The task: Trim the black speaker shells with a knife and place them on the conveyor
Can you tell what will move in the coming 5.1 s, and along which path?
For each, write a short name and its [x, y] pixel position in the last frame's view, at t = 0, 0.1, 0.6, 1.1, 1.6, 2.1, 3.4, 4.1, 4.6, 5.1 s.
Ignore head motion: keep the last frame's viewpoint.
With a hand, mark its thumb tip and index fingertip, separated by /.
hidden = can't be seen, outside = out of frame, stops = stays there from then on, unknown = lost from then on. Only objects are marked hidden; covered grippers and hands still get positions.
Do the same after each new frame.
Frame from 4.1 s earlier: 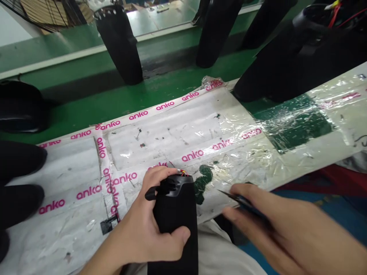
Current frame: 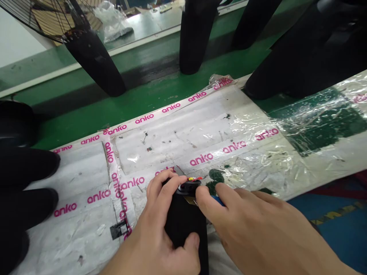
black speaker shell: [185, 227] [184, 226] [188, 227] [188, 228] [191, 221] [192, 218] [173, 240] [194, 247] [195, 232] [195, 224]
blue and black utility knife: [217, 201] [217, 200] [212, 188] [211, 211] [226, 201] [223, 197] [255, 202] [249, 239] [240, 212] [235, 210]
left hand: [182, 230]/[187, 178] [183, 231]/[187, 178] [188, 228]/[194, 181] [195, 224]/[184, 175] [197, 225]/[192, 177] [195, 227]/[193, 179] [165, 219]/[164, 178] [207, 239]/[198, 184] [210, 232]/[203, 179] [205, 227]/[202, 180]
right hand: [233, 216]/[203, 197] [233, 216]/[203, 198] [233, 228]/[219, 206] [247, 218]/[211, 201] [240, 210]/[209, 194] [239, 209]/[212, 196] [248, 204]/[235, 197] [263, 235]/[237, 220] [252, 213]/[221, 200] [245, 213]/[218, 201]

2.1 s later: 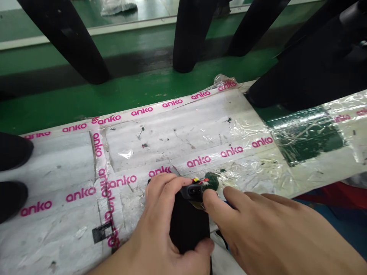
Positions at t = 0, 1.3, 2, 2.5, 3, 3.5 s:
black speaker shell: [189, 227] [167, 252] [192, 262] [193, 244] [193, 234] [192, 231]
blue and black utility knife: [221, 204] [249, 209] [248, 251] [237, 220] [232, 217] [232, 215]
left hand: [190, 234]/[194, 185] [158, 225]/[162, 181] [204, 250]/[200, 190] [207, 242]/[205, 185] [202, 236]/[204, 186] [203, 237]/[204, 186]
right hand: [236, 217]/[210, 202] [243, 211]/[228, 202] [262, 248]/[236, 230] [249, 221]/[219, 207] [241, 221]/[215, 207] [243, 219]/[215, 204]

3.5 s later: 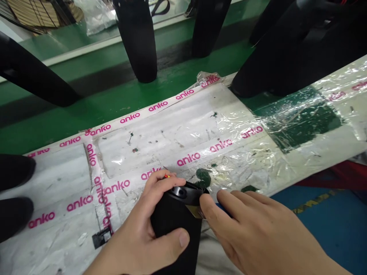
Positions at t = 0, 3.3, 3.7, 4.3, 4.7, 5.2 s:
black speaker shell: [32, 73] outside hidden [174, 262] [181, 253] [189, 246]
blue and black utility knife: [218, 209] hidden hidden hidden [226, 226] [242, 212]
left hand: [188, 232]/[185, 183] outside outside [184, 218]/[165, 177] [191, 222]/[177, 176] [218, 246]/[204, 182]

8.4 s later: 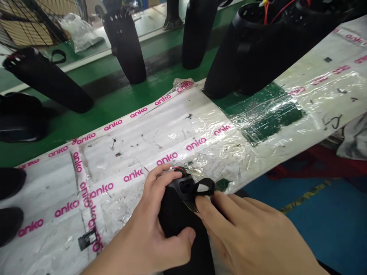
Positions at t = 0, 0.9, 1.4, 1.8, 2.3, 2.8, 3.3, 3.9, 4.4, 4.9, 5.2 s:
black speaker shell: [183, 225] [183, 216] [179, 224] [178, 223] [179, 233] [171, 243] [129, 241] [159, 233] [158, 219] stops
blue and black utility knife: [196, 209] [214, 201] [201, 207] [210, 203] [211, 222] [256, 215] [181, 240] [181, 214] [181, 208] stops
left hand: [180, 226]/[183, 175] [200, 235]/[188, 175] [196, 229]/[187, 177] [198, 232]/[189, 177] [191, 222]/[189, 177] [190, 227]/[180, 176] [133, 208]/[94, 161] [178, 232]/[159, 179] [175, 228]/[160, 178] stops
right hand: [222, 214]/[195, 202] [232, 217]/[208, 204] [221, 205]/[198, 195] [229, 214]/[202, 202] [222, 211]/[210, 207] [241, 212]/[231, 209] [169, 240]/[154, 208] [201, 214]/[180, 204] [206, 212]/[179, 200] [207, 215]/[178, 199] [202, 213]/[178, 199]

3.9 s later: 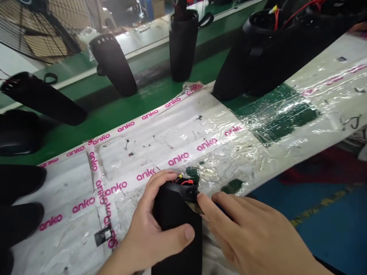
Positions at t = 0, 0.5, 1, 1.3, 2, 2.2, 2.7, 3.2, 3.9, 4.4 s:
black speaker shell: [178, 228] [177, 214] [175, 212] [176, 212] [178, 217] [176, 226] [152, 230] [131, 234] [160, 230] [161, 228]
blue and black utility knife: [199, 210] [197, 205] [196, 207] [196, 207] [210, 191] [207, 203] [189, 226] [193, 217] [199, 206] [186, 213]
left hand: [196, 228]/[175, 177] [193, 224]/[176, 175] [191, 225]/[175, 172] [191, 225]/[176, 173] [190, 217]/[179, 175] [189, 218]/[176, 178] [134, 203]/[134, 170] [148, 209]/[133, 176] [178, 236]/[172, 178] [177, 234]/[174, 178]
right hand: [219, 211]/[197, 200] [222, 210]/[195, 197] [223, 213]/[193, 196] [219, 211]/[193, 197] [228, 213]/[201, 197] [230, 210]/[210, 199] [193, 231]/[177, 215] unknown

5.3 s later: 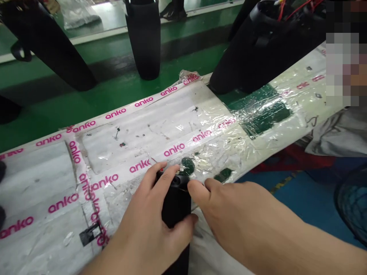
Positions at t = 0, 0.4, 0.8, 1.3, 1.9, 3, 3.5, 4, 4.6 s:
black speaker shell: [175, 222] [170, 229] [169, 223] [170, 217] [173, 215] [173, 212] [176, 224] [174, 224] [187, 214]
blue and black utility knife: [205, 188] [229, 198] [191, 208] [191, 201] [189, 198] [202, 190] hidden hidden [210, 200]
left hand: [182, 207]/[181, 167] [181, 208]/[179, 180] [183, 227]/[180, 173] [189, 232]/[181, 177] [178, 224]/[182, 186] [173, 221]/[181, 180] [182, 214]/[181, 186] [182, 211]/[175, 179] [190, 210]/[184, 168]
right hand: [216, 211]/[195, 198] [238, 197]/[219, 191] [216, 206]/[192, 195] [215, 200]/[190, 189] [219, 211]/[191, 189] [218, 211]/[190, 190] [217, 202]/[198, 197] unknown

